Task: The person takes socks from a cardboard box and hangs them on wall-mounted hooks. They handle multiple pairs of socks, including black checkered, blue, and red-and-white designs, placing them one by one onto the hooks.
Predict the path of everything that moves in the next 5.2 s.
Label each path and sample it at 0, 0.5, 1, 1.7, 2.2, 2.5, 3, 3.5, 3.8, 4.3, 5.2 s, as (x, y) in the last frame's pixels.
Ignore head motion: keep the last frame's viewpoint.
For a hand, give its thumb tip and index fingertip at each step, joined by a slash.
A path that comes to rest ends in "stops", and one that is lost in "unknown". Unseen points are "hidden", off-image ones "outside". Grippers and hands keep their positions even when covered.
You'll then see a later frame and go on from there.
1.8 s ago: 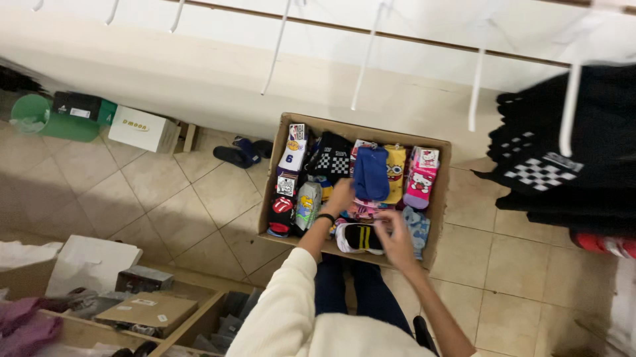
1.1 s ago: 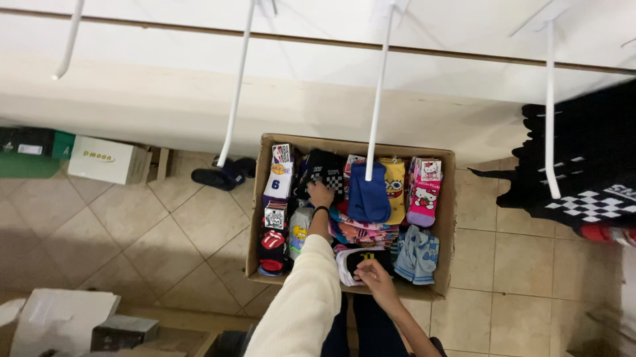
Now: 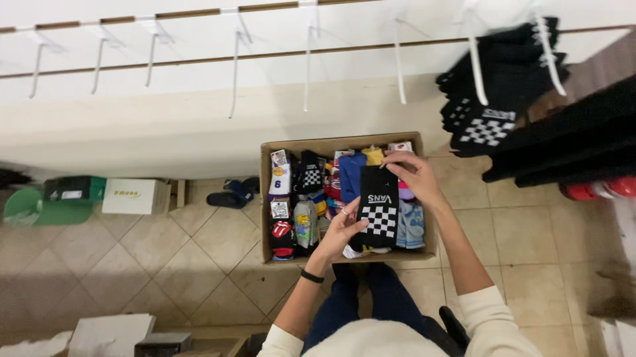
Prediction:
black checkered Vans socks: (379, 207) (440, 214) (528, 156) (498, 121) (492, 129) (492, 129) (492, 129) (492, 129) (492, 129) (492, 129) hidden
black checkered Vans socks: (311, 174) (311, 174) (311, 174) (311, 174) (311, 174) (311, 174) (311, 171) (343, 184) (385, 218) (466, 225) (508, 137)
left hand: (364, 222)/(358, 197) (425, 227)/(421, 194) (502, 173)/(497, 142) (474, 134)/(463, 124) (352, 191)/(353, 183) (309, 188)/(309, 178) (316, 177)/(315, 175) (341, 190)/(331, 179) (381, 224)/(372, 196) (460, 228)/(460, 198) (493, 147)/(485, 120)
right hand: (386, 167)/(384, 157) (462, 165)/(462, 162) (555, 89)/(567, 76) (544, 71)/(561, 44) (436, 187)/(442, 173) (368, 233)/(363, 226) (363, 227)/(356, 225) (370, 197)/(368, 191) (383, 174)/(389, 154) (491, 188)/(490, 178) (547, 68)/(557, 54)

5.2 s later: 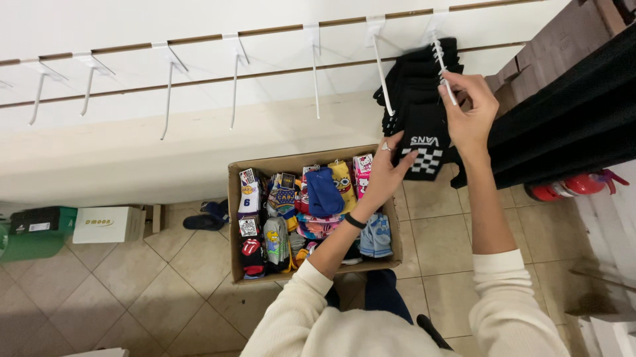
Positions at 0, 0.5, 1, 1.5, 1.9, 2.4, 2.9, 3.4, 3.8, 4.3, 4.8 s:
black checkered Vans socks: (424, 145) (421, 128) (413, 149) stops
blue socks: (324, 191) (324, 191) (324, 191) (324, 191) (324, 191) (324, 190) (331, 205) (337, 223) (380, 176) (382, 144) (371, 136)
left hand: (415, 154)/(405, 130) (407, 159)/(406, 134) (347, 193)/(345, 174) (299, 211)/(301, 213) (313, 194)/(304, 188) (319, 179)/(315, 176) (326, 207)/(325, 198) (332, 223)/(333, 215) (389, 174)/(377, 159) (386, 129)/(379, 134) (377, 122)/(371, 124)
right hand: (440, 82)/(444, 70) (419, 131)/(437, 111) (406, 154)/(418, 131) (313, 265)/(308, 260) (316, 273)/(310, 272) (329, 265)/(322, 263) (348, 197)/(348, 187) (348, 208)/(346, 199) (389, 147)/(390, 140) (388, 99)/(388, 91) (385, 103)/(383, 90)

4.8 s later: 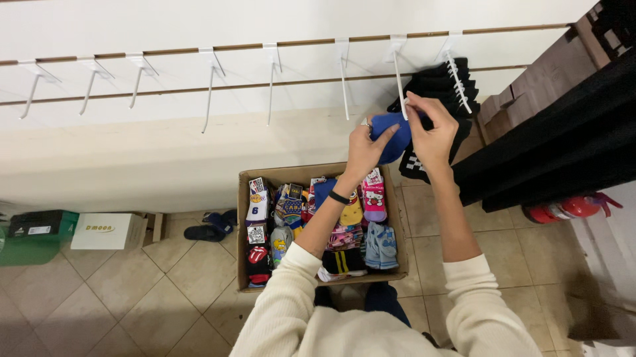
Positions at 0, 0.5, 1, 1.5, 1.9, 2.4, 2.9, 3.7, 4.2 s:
blue socks: (392, 136) (389, 132) (384, 96) (377, 95) stops
blue socks: (324, 192) (324, 192) (324, 192) (324, 192) (324, 192) (318, 189) (321, 191) (341, 210) (365, 220)
left hand: (397, 124)/(391, 126) (392, 123)/(387, 115) (385, 94)/(372, 99) (332, 167)/(329, 160) (316, 216)/(314, 216) (330, 210)/(323, 207) (330, 207)/(322, 209) (354, 242)/(341, 237) (368, 241)/(349, 214)
right hand: (407, 105)/(407, 92) (405, 95)/(403, 86) (400, 65)/(396, 54) (385, 133)/(391, 114) (340, 241)/(331, 235) (349, 240)/(339, 238) (355, 236)/(346, 235) (353, 206)/(352, 201) (383, 209)/(379, 208)

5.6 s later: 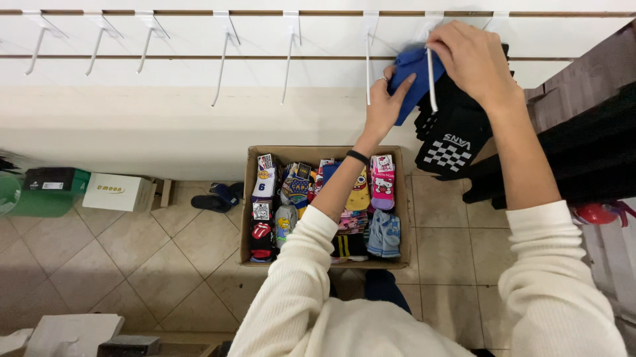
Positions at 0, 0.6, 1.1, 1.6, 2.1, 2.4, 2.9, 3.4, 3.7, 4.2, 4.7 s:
blue socks: (330, 173) (330, 173) (330, 173) (330, 173) (328, 170) (348, 184) (374, 202) (405, 208) (427, 164) (424, 147) (428, 146)
left hand: (413, 76)/(405, 78) (408, 89)/(388, 79) (338, 162)/(335, 161) (331, 199)/(325, 193) (341, 193)/(335, 192) (355, 211)/(350, 208) (373, 242)/(365, 235) (401, 202)/(401, 187) (422, 158)/(421, 143) (416, 137)/(414, 126) (423, 141)/(421, 130)
right hand: (430, 39)/(434, 40) (435, 44)/(426, 35) (419, 170)/(416, 167) (340, 258)/(333, 255) (347, 252)/(340, 252) (375, 221)/(370, 216) (379, 198)/(375, 191) (410, 188)/(408, 183) (444, 139)/(442, 135) (450, 125)/(442, 118) (454, 121)/(454, 116)

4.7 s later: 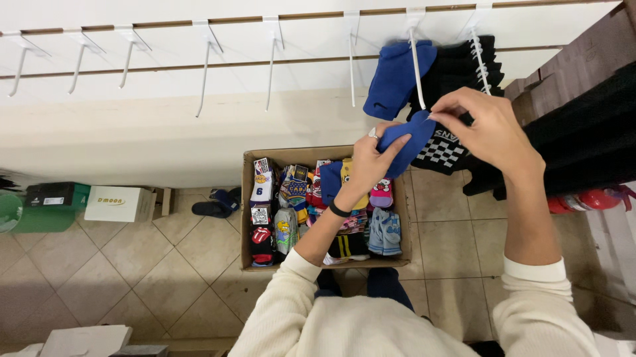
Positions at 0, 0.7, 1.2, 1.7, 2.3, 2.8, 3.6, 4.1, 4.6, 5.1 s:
blue socks: (406, 143) (403, 103) (396, 90) (396, 84) stops
blue socks: (331, 181) (331, 181) (331, 181) (331, 181) (331, 181) (329, 181) (334, 175) (346, 197) (394, 170) (409, 117)
left hand: (405, 137)/(403, 126) (402, 92)/(397, 83) (395, 91)/(375, 81) (365, 108)/(405, 90) (323, 187)/(323, 187) (327, 196)/(322, 191) (341, 187)/(334, 184) (345, 218)/(333, 214) (400, 174)/(394, 167) (413, 116)/(394, 130)
right hand: (432, 116)/(432, 111) (419, 55)/(415, 54) (420, 56)/(410, 51) (415, 42)/(409, 49) (398, 186)/(391, 178) (360, 244)/(351, 242) (371, 213)/(366, 207) (368, 172)/(364, 170) (410, 155)/(405, 150) (427, 70)/(423, 65)

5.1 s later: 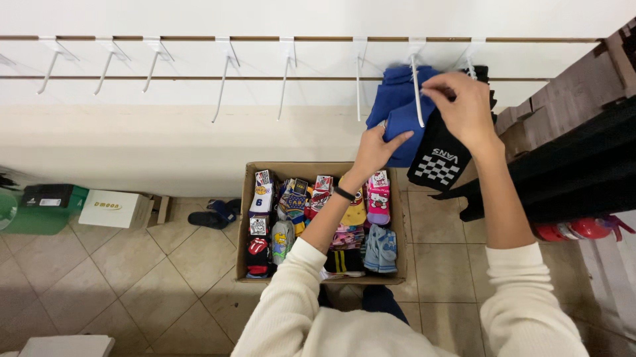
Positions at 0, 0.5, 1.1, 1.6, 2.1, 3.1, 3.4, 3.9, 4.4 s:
blue socks: (407, 131) (398, 114) (394, 112) (395, 110) (391, 114) (404, 117) stops
left hand: (411, 131)/(393, 143) (401, 120)/(393, 116) (386, 144)/(369, 135) (386, 136)/(371, 143) (356, 159)/(352, 160) (304, 291)/(309, 288) (319, 287)/(323, 284) (310, 272)/(314, 271) (311, 265)/(316, 266)
right hand: (425, 88)/(421, 84) (420, 81)/(415, 76) (416, 71)/(409, 73) (418, 71)/(407, 71) (426, 87)/(414, 76) (346, 267)/(340, 266) (361, 258)/(355, 256) (352, 265)/(348, 260) (372, 257)/(368, 252)

